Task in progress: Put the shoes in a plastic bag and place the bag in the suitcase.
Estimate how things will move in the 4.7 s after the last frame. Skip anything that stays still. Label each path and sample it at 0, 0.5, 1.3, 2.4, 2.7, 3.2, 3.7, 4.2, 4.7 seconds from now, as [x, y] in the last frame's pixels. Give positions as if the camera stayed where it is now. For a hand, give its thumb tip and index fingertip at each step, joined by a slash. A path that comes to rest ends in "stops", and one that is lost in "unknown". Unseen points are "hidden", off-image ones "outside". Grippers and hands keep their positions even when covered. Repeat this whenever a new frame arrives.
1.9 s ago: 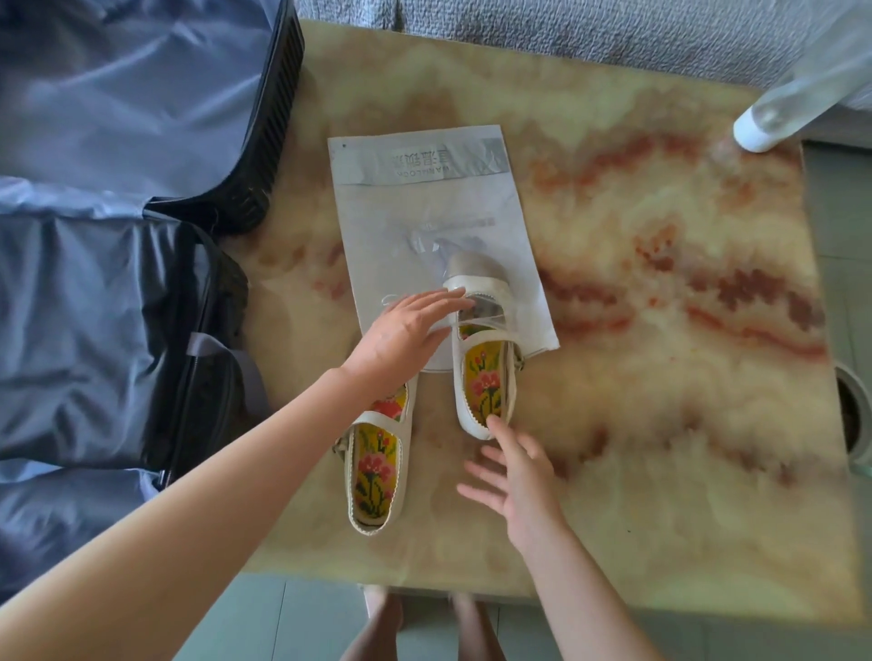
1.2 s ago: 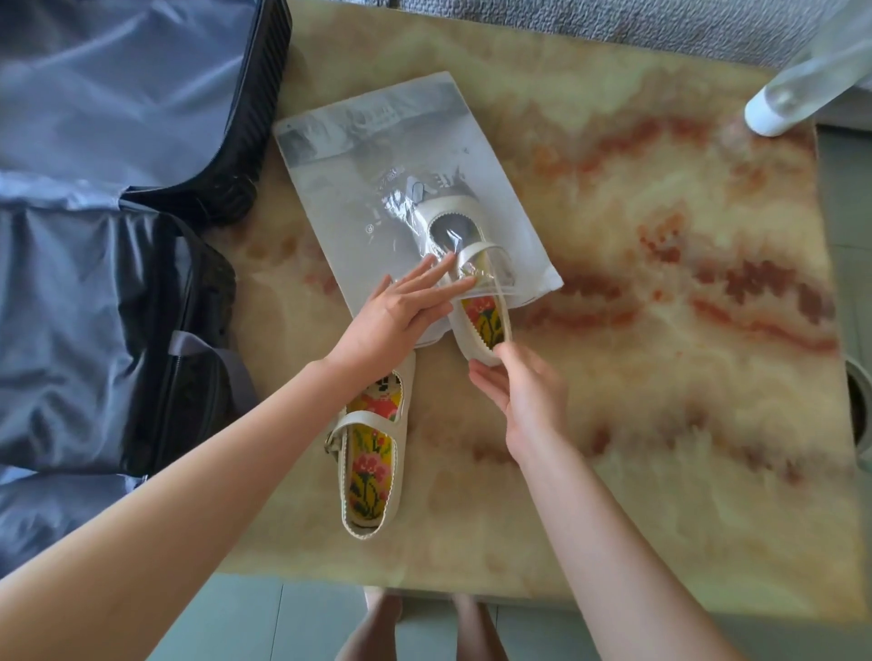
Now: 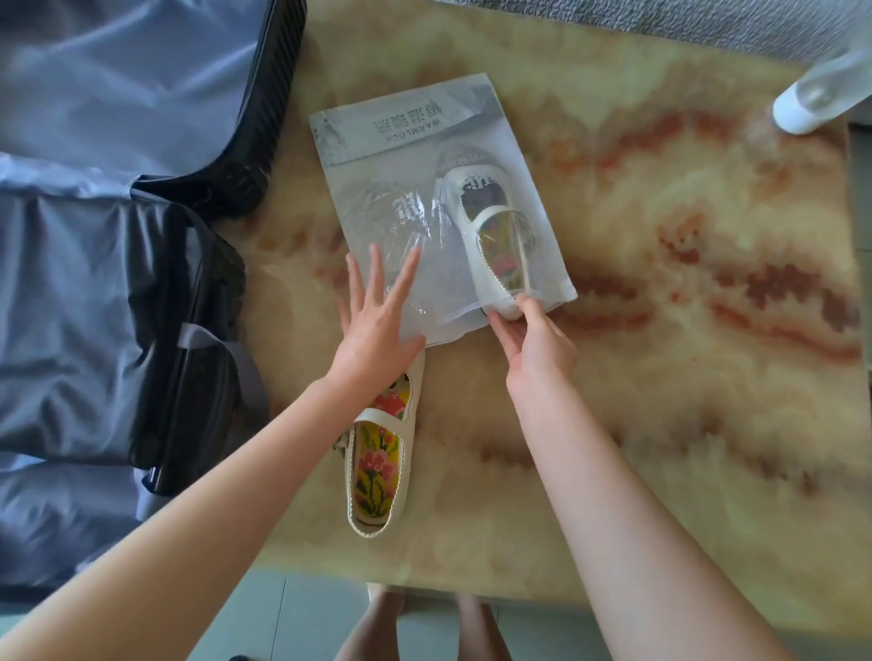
white Mary Jane shoe with floral insole: [490, 234] [487, 198] [482, 205] stops
white Mary Jane shoe with floral insole: [381, 436] [381, 436] [381, 436] [430, 404] [443, 359] [406, 275] [403, 271] [391, 205] [394, 204]
translucent plastic zip bag: [439, 209] [425, 198] [419, 192] stops
left hand: [413, 333]/[415, 248] [394, 324]/[394, 253] [386, 320]/[386, 268] [370, 314]/[358, 264] [352, 317]/[353, 266] [358, 320]/[359, 266] [357, 316]/[348, 261] [359, 313]/[348, 255] [361, 304]/[323, 262]
right hand: [509, 298]/[508, 301] [504, 271]/[504, 272] [485, 369]/[481, 361] [475, 478]/[467, 436] [491, 426]/[480, 387] [446, 323]/[459, 304] [399, 349]/[438, 317] [406, 296]/[432, 272] [489, 339]/[492, 312]

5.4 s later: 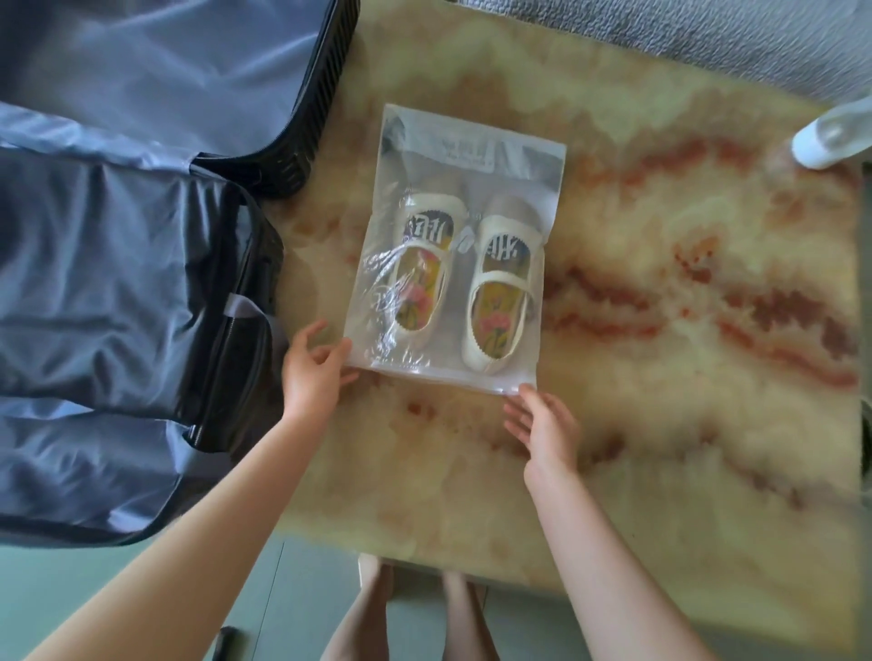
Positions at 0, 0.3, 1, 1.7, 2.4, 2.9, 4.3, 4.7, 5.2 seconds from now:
white Mary Jane shoe with floral insole: [500, 284] [497, 350] [498, 366] [498, 366] [497, 371] [499, 365] [503, 342] [493, 319] [500, 275]
white Mary Jane shoe with floral insole: [421, 262] [418, 319] [417, 340] [417, 340] [421, 351] [427, 351] [422, 318] [403, 295] [404, 252]
translucent plastic zip bag: [456, 252] [455, 311] [455, 329] [454, 331] [459, 339] [464, 343] [460, 335] [453, 316] [456, 290]
left hand: [346, 339]/[323, 319] [332, 402]/[325, 387] [469, 521]/[460, 506] [519, 487]/[489, 485] [482, 473]/[433, 485] [481, 463]/[433, 468] [409, 412]/[397, 414] [400, 377]/[384, 376] [400, 335]/[351, 325]
right hand: [520, 390]/[524, 392] [509, 468]/[508, 466] [518, 479]/[519, 482] [522, 484]/[521, 482] [532, 480]/[532, 485] [507, 473]/[482, 474] [523, 444]/[516, 421] [539, 391]/[530, 367] [572, 359]/[556, 333]

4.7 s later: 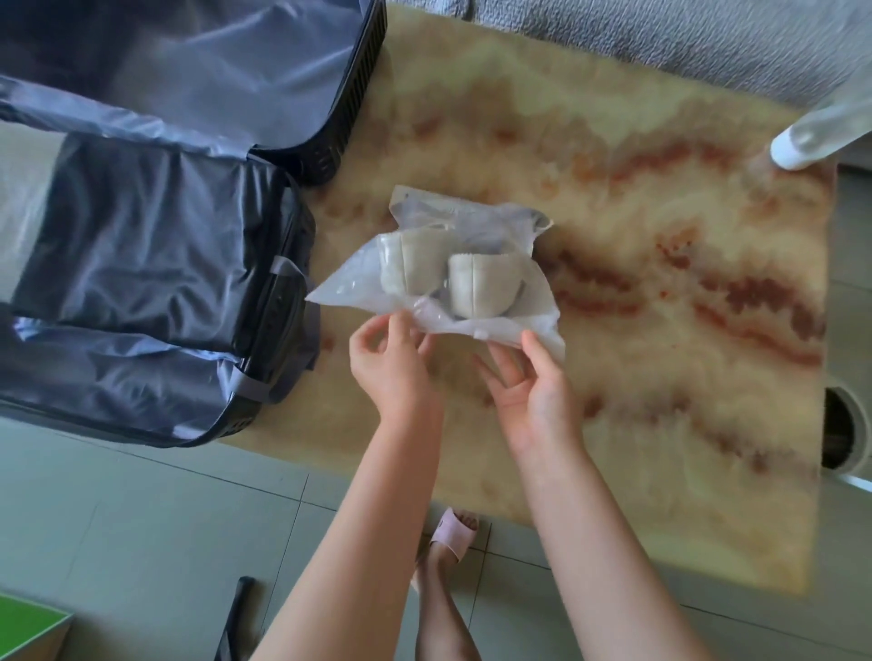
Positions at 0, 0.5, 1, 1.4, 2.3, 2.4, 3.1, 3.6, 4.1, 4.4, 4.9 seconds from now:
white Mary Jane shoe with floral insole: [485, 281] [490, 243] [487, 269] [492, 254] hidden hidden [507, 230] [514, 254] [497, 341] [480, 358] [468, 365]
white Mary Jane shoe with floral insole: [413, 260] [414, 224] [404, 267] [409, 247] hidden hidden [430, 204] [437, 227] [425, 313] [418, 321] [407, 339]
translucent plastic zip bag: [450, 270] [451, 245] [447, 273] [450, 255] [477, 251] [477, 249] [458, 245] [459, 257] [452, 329] [434, 347] [430, 351]
left hand: [407, 317]/[395, 316] [408, 278]/[370, 274] [458, 312]/[452, 314] [463, 292]/[456, 287] [521, 241]/[512, 237] [522, 235]/[507, 240] [380, 183]/[377, 175] [294, 133]/[338, 226] [382, 316]/[384, 332] [372, 324]/[367, 347] [405, 310]/[388, 317]
right hand: [516, 332]/[510, 314] [536, 298]/[526, 280] [531, 319]/[523, 312] [515, 326]/[549, 267] [524, 245]/[522, 245] [526, 244]/[520, 243] [563, 252]/[560, 252] [568, 295]/[566, 287] [625, 314]/[541, 362] [516, 327]/[485, 386] [469, 355]/[496, 357]

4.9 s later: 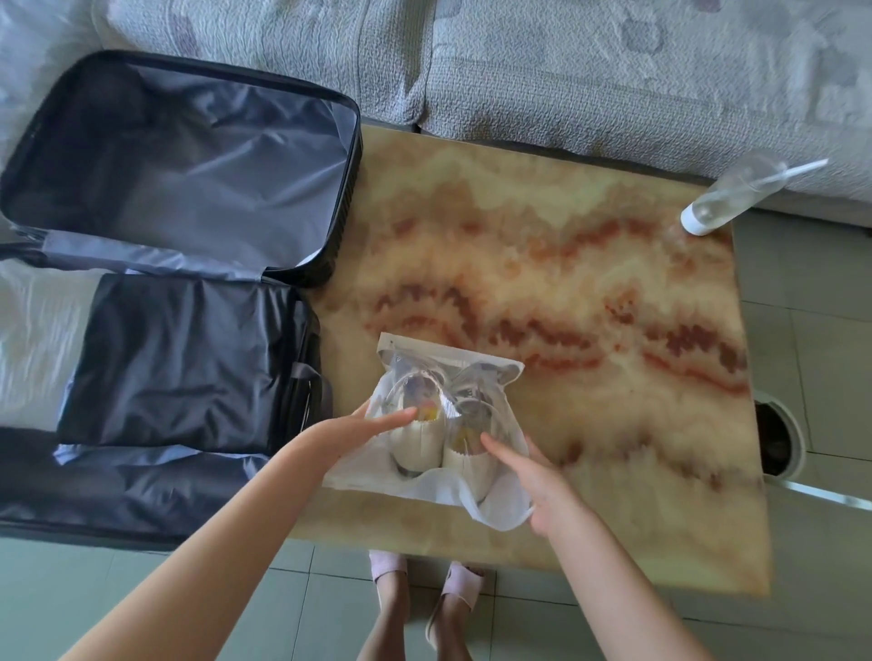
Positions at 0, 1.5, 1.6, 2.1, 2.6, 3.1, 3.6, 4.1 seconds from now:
white Mary Jane shoe with floral insole: [470, 439] [124, 421] [71, 417] [61, 417] [65, 436] [67, 444] [112, 419] [89, 442]
white Mary Jane shoe with floral insole: [416, 423] [29, 476] outside [37, 475] [17, 491] [49, 501] [94, 485] [10, 493]
translucent plastic zip bag: [439, 433] [73, 460] [25, 456] [37, 453] [37, 459] [33, 466] [89, 453] [46, 453]
left hand: [417, 405]/[397, 404] [117, 492]/[42, 445] [83, 490]/[2, 459] [129, 473]/[46, 481] [135, 460]/[58, 452] [37, 394]/outside [90, 385]/[65, 358] [115, 385]/[113, 358]
right hand: [474, 438]/[492, 429] [199, 432]/[211, 330] [159, 421]/[160, 325] [149, 415]/[109, 359] [146, 437]/[108, 387] [149, 471]/[117, 404] [163, 433]/[137, 386] [217, 387]/[193, 353]

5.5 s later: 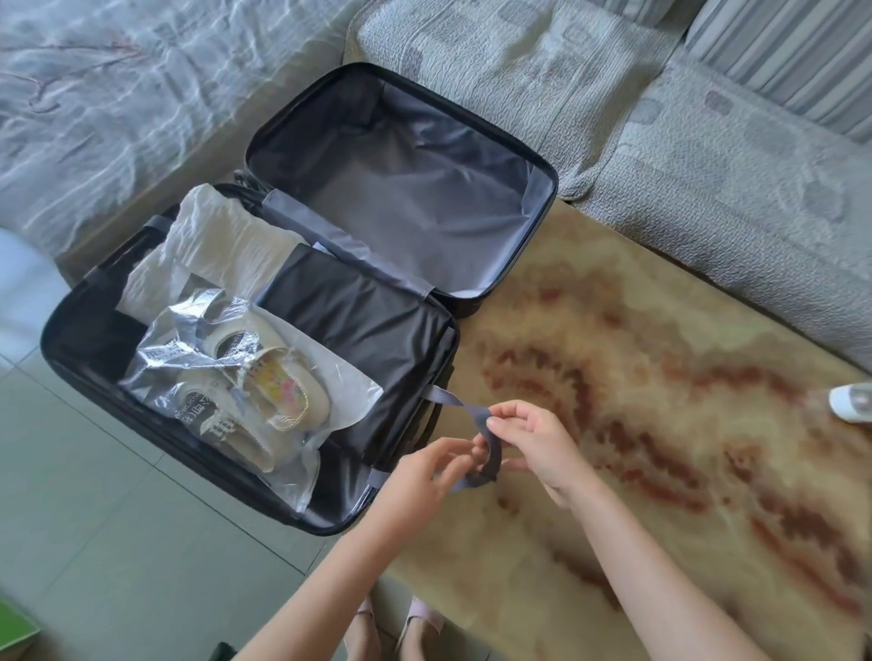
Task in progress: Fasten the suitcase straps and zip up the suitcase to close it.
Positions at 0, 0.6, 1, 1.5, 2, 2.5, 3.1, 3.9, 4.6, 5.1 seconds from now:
grey suitcase strap with buckle: [488, 439] [485, 464] [475, 466] [490, 473] [496, 450] [480, 448] [386, 357] [188, 284] [189, 291] [184, 286]
grey suitcase strap with buckle: [158, 223] [158, 223] [158, 223] [158, 223] [158, 223] [158, 223] [158, 223] [158, 223] [158, 223] [92, 236]
left hand: [470, 459]/[481, 449] [463, 482]/[477, 472] [458, 482]/[459, 467] [461, 457]/[476, 458] [491, 453]/[498, 437] [477, 444]/[493, 439] [375, 381]/[377, 373] [123, 289]/[135, 275] [105, 256]/[132, 293] [122, 243]/[144, 259]
right hand: [488, 422]/[482, 424] [499, 467]/[490, 446] [479, 500]/[489, 474] [514, 480]/[510, 476] [524, 454]/[516, 450] [481, 460]/[485, 446] [381, 360]/[380, 344] [156, 254]/[150, 242] [175, 275]/[164, 261] [175, 273]/[155, 253]

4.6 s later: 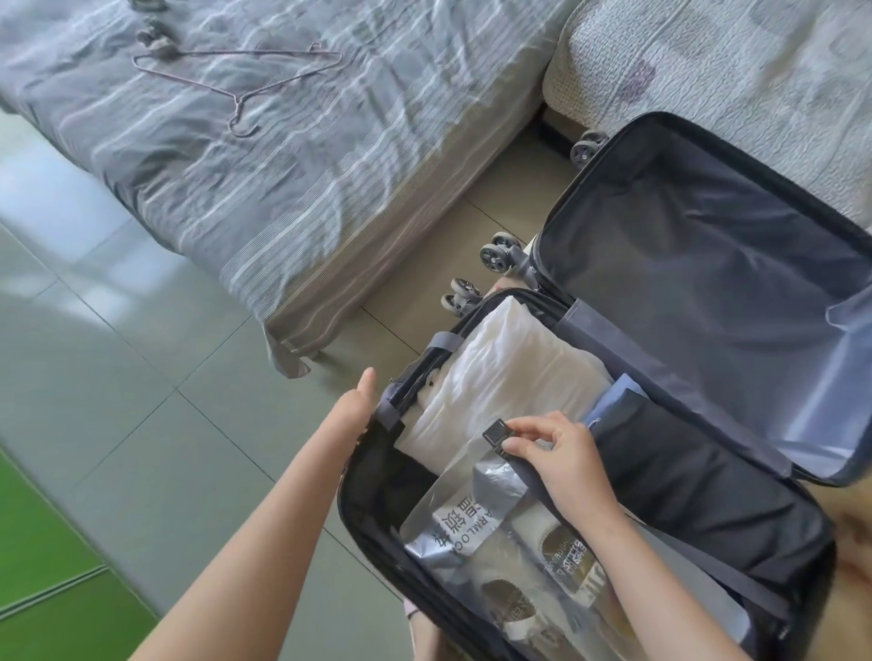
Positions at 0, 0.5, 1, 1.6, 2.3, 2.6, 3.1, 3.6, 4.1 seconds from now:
grey suitcase strap with buckle: [520, 466] [520, 463] [528, 463] [596, 469] [629, 507] [634, 512] [633, 520] [632, 566] [718, 582]
grey suitcase strap with buckle: [402, 382] [376, 357] [344, 307] [517, 381] [577, 459] [586, 460] [590, 478] [527, 425] [524, 428]
left hand: [369, 368]/[378, 400] [375, 342]/[386, 353] [316, 290]/[354, 287] [549, 359]/[547, 367] [583, 440]/[585, 441] [590, 439]/[591, 439] [594, 462]/[593, 461] [593, 509]/[590, 500] [567, 491]/[557, 490]
right hand: [501, 441]/[500, 429] [503, 439]/[500, 426] [512, 437]/[510, 421] [574, 435]/[578, 413] [609, 473]/[602, 454] [609, 478]/[606, 457] [606, 485]/[604, 461] [593, 523]/[603, 503] [596, 515]/[597, 490]

